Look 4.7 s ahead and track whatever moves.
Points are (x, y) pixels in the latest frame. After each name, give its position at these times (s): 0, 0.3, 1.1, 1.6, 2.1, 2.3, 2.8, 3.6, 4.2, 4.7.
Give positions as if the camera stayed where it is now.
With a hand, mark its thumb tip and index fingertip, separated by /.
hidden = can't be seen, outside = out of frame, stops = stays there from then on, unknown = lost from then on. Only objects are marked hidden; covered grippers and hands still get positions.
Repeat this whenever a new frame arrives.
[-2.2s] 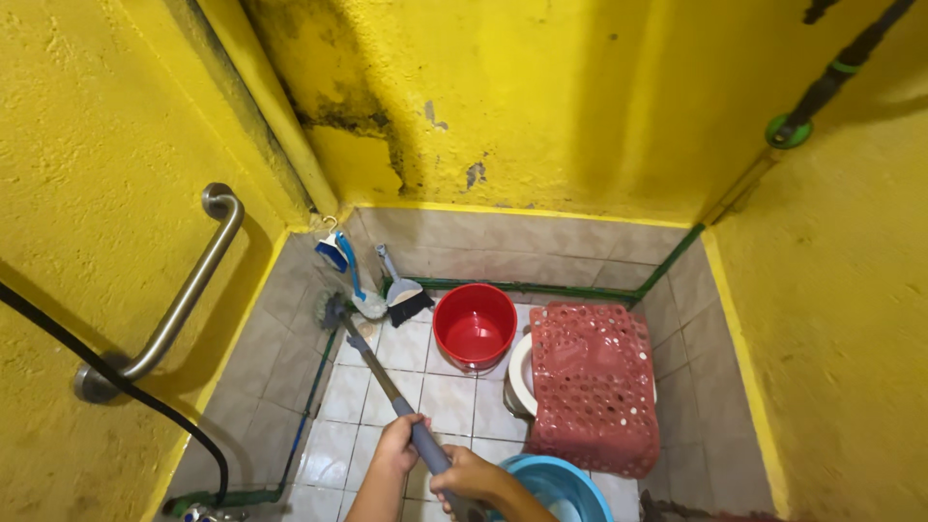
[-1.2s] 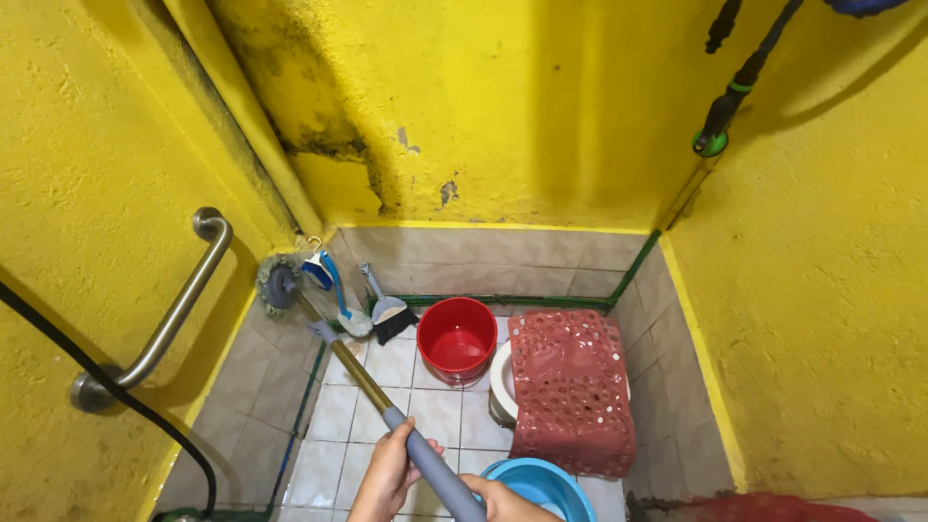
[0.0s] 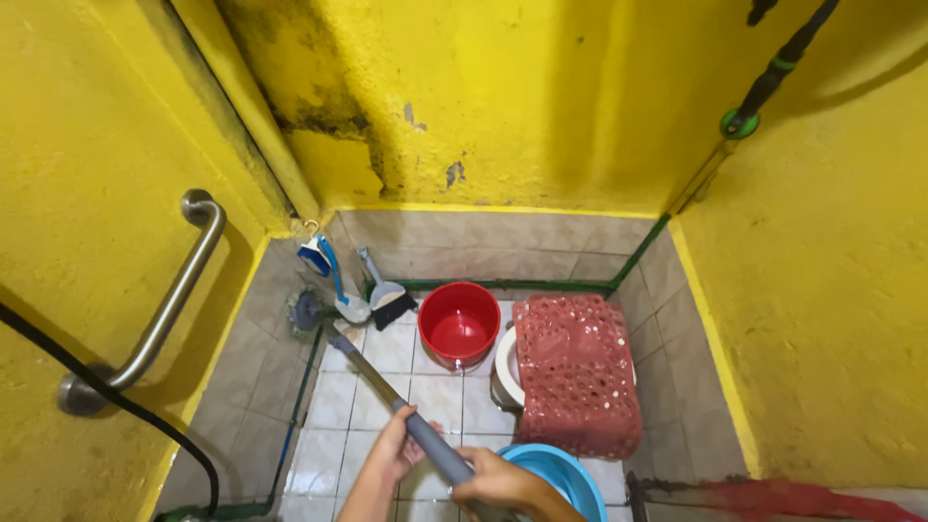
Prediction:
left hand: (412, 404)/(425, 418) (426, 403)/(441, 421) (422, 382)/(431, 389) (420, 387)/(426, 389) (417, 390)/(432, 397) (396, 388)/(409, 396) (402, 400)/(432, 424) (397, 390)/(405, 391) (408, 403)/(420, 418) (424, 402)/(426, 406)
right hand: (454, 497)/(439, 471) outside/(463, 485) (500, 512)/(477, 459) (487, 501)/(472, 449) (469, 502)/(457, 456) (448, 485)/(440, 451) (486, 510)/(479, 474) (444, 473)/(436, 439) (459, 485)/(451, 451) (478, 484)/(469, 447)

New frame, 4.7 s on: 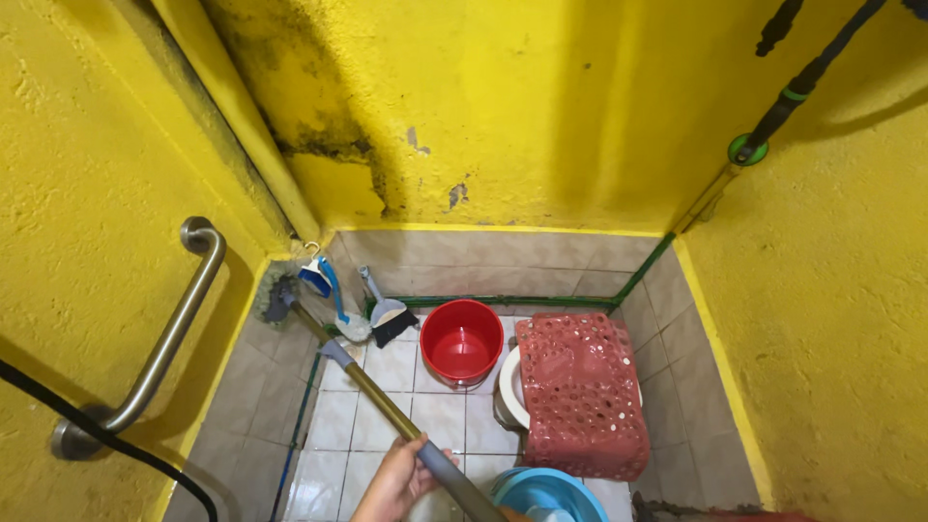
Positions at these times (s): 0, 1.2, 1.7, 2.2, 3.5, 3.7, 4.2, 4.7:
long-handled grey scrub brush: (393, 415) (415, 420) (402, 411) (383, 411) (385, 400) (376, 399) (375, 406) (392, 383)
left hand: (422, 434)/(424, 437) (441, 433)/(455, 450) (423, 422)/(430, 429) (405, 415)/(412, 422) (417, 412)/(425, 417) (408, 403)/(417, 410) (390, 412)/(410, 423) (409, 389)/(444, 400)
right hand: outside/(468, 481) outside/(496, 496) outside/(488, 490) (423, 484)/(413, 451) (469, 501)/(451, 462) (455, 492)/(441, 456) (451, 495)/(439, 474) outside/(511, 466)

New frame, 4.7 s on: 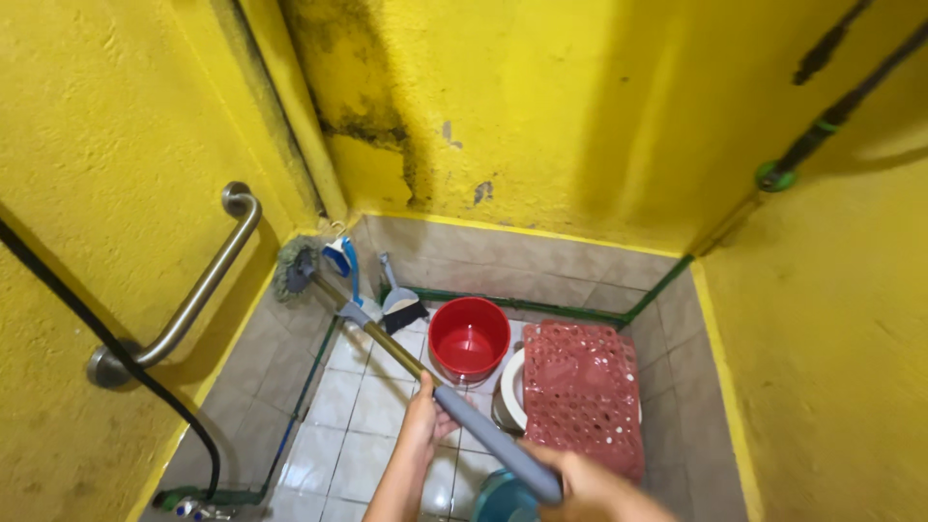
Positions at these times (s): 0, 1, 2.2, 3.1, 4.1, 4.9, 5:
long-handled grey scrub brush: (407, 362) (490, 372) (441, 342) (406, 321) (420, 329) (440, 328) (448, 335)
left hand: (421, 373)/(453, 390) (511, 375)/(511, 372) (439, 340)/(446, 345) (409, 328)/(418, 326) (374, 357)/(404, 368) (394, 337)/(435, 333) (397, 341)/(441, 339)
right hand: (543, 505)/(511, 450) (660, 496)/(632, 446) (571, 421)/(577, 455) (539, 320)/(543, 343) (497, 371)/(495, 388) (593, 358)/(585, 379) (595, 360)/(594, 388)

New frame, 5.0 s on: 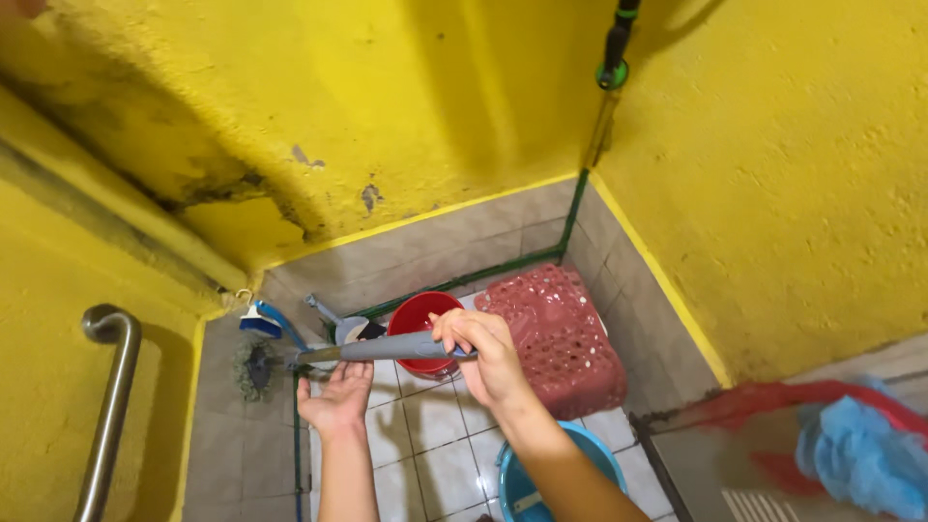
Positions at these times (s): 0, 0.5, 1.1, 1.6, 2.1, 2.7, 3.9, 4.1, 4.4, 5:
long-handled grey scrub brush: (332, 354) (340, 354) (308, 351) (339, 361) (313, 342) (334, 355) (322, 366) (327, 367) (339, 360) (324, 386)
left hand: (299, 377)/(349, 351) (323, 365)/(357, 347) (300, 356)/(332, 338) (316, 371)/(351, 363) (310, 358)/(339, 342) (320, 363)/(358, 355) (330, 373)/(350, 366) (343, 374)/(357, 368) (360, 364)/(374, 359) (319, 394)/(342, 390)
right hand: (459, 321)/(467, 348) (483, 338)/(497, 369) (462, 307)/(455, 326) (431, 349)/(425, 363) (532, 326)/(549, 359) (474, 337)/(485, 361) (531, 392)/(542, 419) (514, 374)/(522, 404) (496, 347)/(511, 372) (397, 400)/(405, 417)

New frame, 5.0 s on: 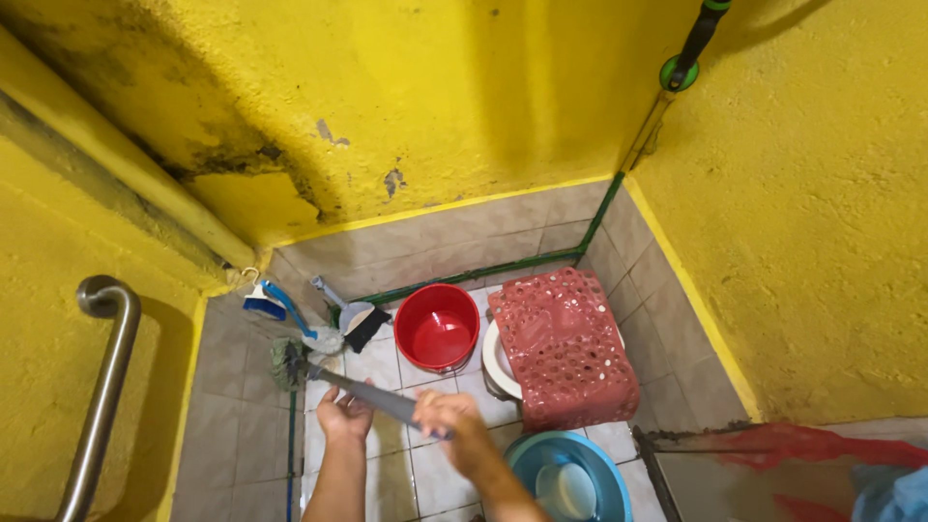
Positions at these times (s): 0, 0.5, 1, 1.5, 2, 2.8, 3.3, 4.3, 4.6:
long-handled grey scrub brush: (345, 384) (363, 387) (355, 393) (380, 371) (376, 390) (377, 370) (367, 359) stops
left hand: (335, 387)/(357, 384) (361, 392)/(380, 380) (359, 377)/(383, 370) (379, 367)/(397, 360) (353, 403)/(384, 394) (377, 365)/(402, 367) (357, 362)/(388, 353) (339, 344)/(371, 341) (344, 346)/(368, 342)
right hand: (432, 416)/(438, 435) (563, 428)/(570, 448) (625, 464)/(633, 493) (599, 384)/(602, 420) (487, 432)/(496, 452) (668, 414)/(661, 436) (522, 367)/(523, 362) (569, 363)/(571, 396) (578, 383)/(573, 416)

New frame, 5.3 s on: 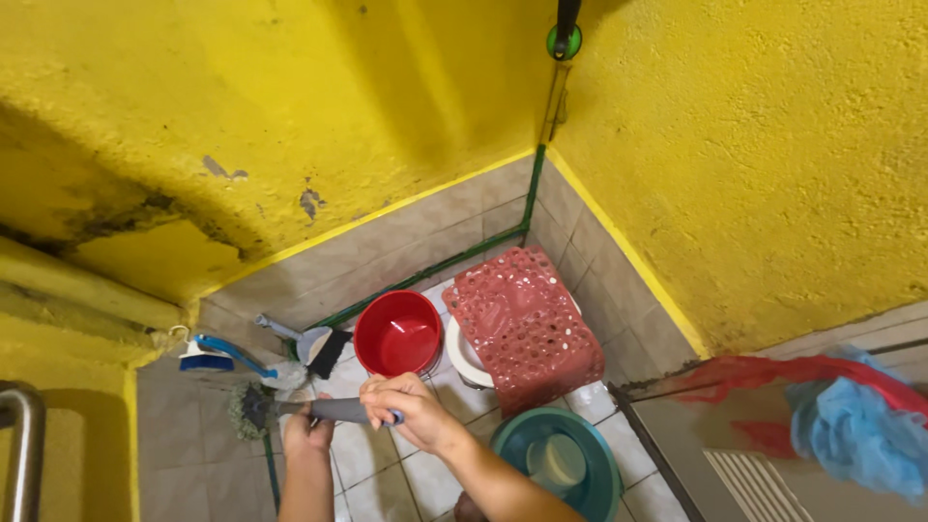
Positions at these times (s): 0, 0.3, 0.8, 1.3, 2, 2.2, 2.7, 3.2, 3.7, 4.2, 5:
long-handled grey scrub brush: (306, 407) (282, 404) (283, 404) (288, 404) (268, 409) (283, 412) (284, 428) (278, 429) (303, 413) (315, 409) (318, 410)
left hand: (306, 396)/(315, 393) (289, 387)/(313, 387) (276, 396)/(307, 390) (281, 391)/(295, 384) (271, 397)/(290, 395) (285, 399)/(296, 397) (283, 410)/(297, 409) (292, 413)/(317, 412) (316, 401)/(333, 397) (298, 408)/(336, 402) (321, 389)/(366, 387)
right hand: (370, 395)/(393, 422) (404, 389)/(430, 417) (427, 401)/(441, 432) (333, 390)/(353, 413) (448, 446)/(460, 473) (405, 442)/(420, 466) (326, 444)/(347, 469) (492, 483)/(508, 496) (450, 407)/(464, 447) (417, 386)/(432, 412) (530, 394)/(538, 422)

